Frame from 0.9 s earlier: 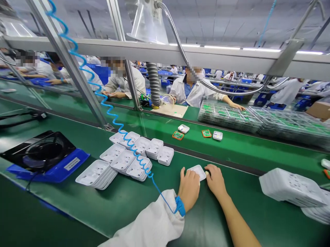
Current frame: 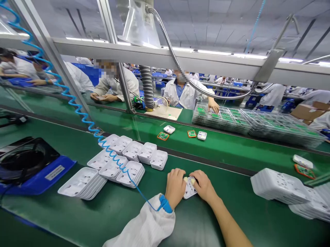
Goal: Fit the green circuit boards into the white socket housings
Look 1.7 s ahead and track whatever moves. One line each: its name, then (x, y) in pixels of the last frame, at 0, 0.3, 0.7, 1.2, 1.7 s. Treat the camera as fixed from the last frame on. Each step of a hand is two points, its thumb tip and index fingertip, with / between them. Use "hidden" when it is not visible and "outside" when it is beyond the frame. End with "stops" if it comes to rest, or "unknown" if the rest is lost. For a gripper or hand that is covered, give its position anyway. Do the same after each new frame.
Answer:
white socket housing: (189, 187) (191, 173) (184, 171) (179, 170) (179, 170)
left hand: (182, 179)/(186, 175) (184, 177)/(186, 171) (179, 176)/(181, 167) (190, 183)/(195, 182) (190, 182)/(195, 178)
right hand: (194, 179)/(191, 177) (200, 175)/(198, 176) (191, 177)/(188, 173) (191, 175)/(187, 169) (190, 177)/(186, 170)

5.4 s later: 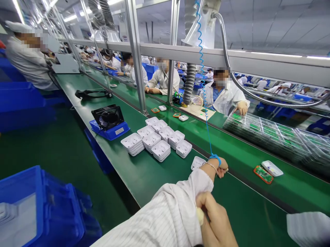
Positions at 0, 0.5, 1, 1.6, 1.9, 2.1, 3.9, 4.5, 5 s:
right hand: (197, 207)/(200, 218) (184, 241)/(183, 239) (225, 175)/(221, 173) (223, 169)/(221, 168) (223, 170)/(221, 169) (223, 170)/(220, 169) (218, 172)/(215, 166) (218, 174)/(217, 163) (278, 180)/(286, 182)

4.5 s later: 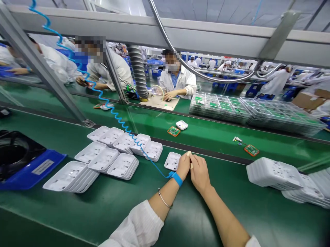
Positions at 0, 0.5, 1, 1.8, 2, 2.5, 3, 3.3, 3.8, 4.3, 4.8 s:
white socket housing: (173, 161) (173, 161) (173, 161) (173, 161) (173, 161) (173, 161) (173, 161) (173, 161) (174, 163) (195, 177) (193, 182)
green circuit board in orange frame: (251, 150) hidden hidden (198, 202) (196, 203) (193, 204) (192, 207) (189, 208) (190, 204) (202, 199) (205, 202)
left hand: (192, 152)/(193, 159) (199, 160)/(197, 167) (197, 158)/(196, 163) (202, 179)/(198, 176) (198, 180)/(199, 178) (199, 185)/(199, 182) (195, 184)/(197, 186) (195, 183)/(196, 181) (169, 160)/(173, 158) (189, 177)/(195, 166) (192, 175)/(193, 172)
right hand: (194, 165)/(190, 155) (238, 145)/(242, 144) unknown

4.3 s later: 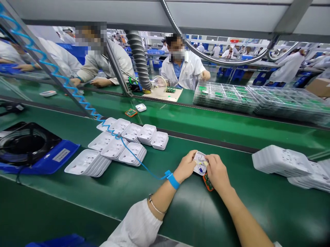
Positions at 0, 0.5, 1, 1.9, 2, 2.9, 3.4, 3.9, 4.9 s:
white socket housing: (200, 163) (200, 167) (199, 165) (199, 167) (199, 167) (193, 164) (190, 165) (191, 114) (191, 114)
green circuit board in orange frame: (207, 181) (219, 183) (218, 178) (217, 170) (217, 171) (206, 181) (201, 188) (183, 120) (183, 120)
white socket housing: (159, 139) (159, 139) (159, 139) (159, 139) (159, 139) (159, 139) (159, 139) (159, 139) (177, 148)
left hand: (194, 163)/(200, 153) (198, 161)/(199, 158) (196, 159)/(198, 156) (196, 158)/(198, 159) (195, 158)/(198, 159) (193, 156)/(197, 155) (193, 156)/(197, 155) (185, 152)/(187, 148) (181, 153)/(183, 151)
right hand: (210, 163)/(204, 158) (206, 164)/(203, 160) (204, 165)/(202, 161) (202, 166)/(199, 167) (202, 166)/(199, 168) (199, 166)/(201, 162) (198, 169)/(197, 163) (204, 133)/(208, 128) (196, 160)/(194, 156)

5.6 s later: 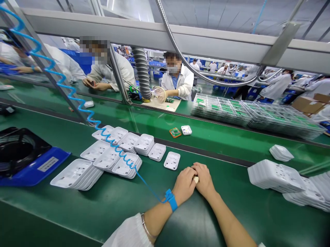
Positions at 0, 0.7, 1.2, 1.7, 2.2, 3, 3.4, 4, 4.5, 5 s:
small stack of white socket housings: (281, 153) (281, 153) (281, 153) (281, 153) (241, 146) (211, 141) (178, 187) (171, 163) (152, 148) (156, 148)
left hand: (195, 178)/(198, 177) (194, 178)/(198, 179) (194, 178)/(198, 179) (194, 181)/(199, 178) (194, 185)/(200, 180) (194, 172)/(194, 164) (179, 188)/(182, 176) (172, 164)/(168, 156) (151, 163)/(150, 155) (155, 168)/(157, 166)
right hand: (194, 174)/(191, 170) (194, 174)/(191, 169) (194, 174)/(191, 169) (220, 146)/(222, 140) unknown

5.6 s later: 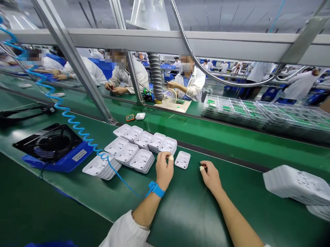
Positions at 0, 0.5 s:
left hand: (171, 156)/(172, 155) (202, 180)/(206, 178)

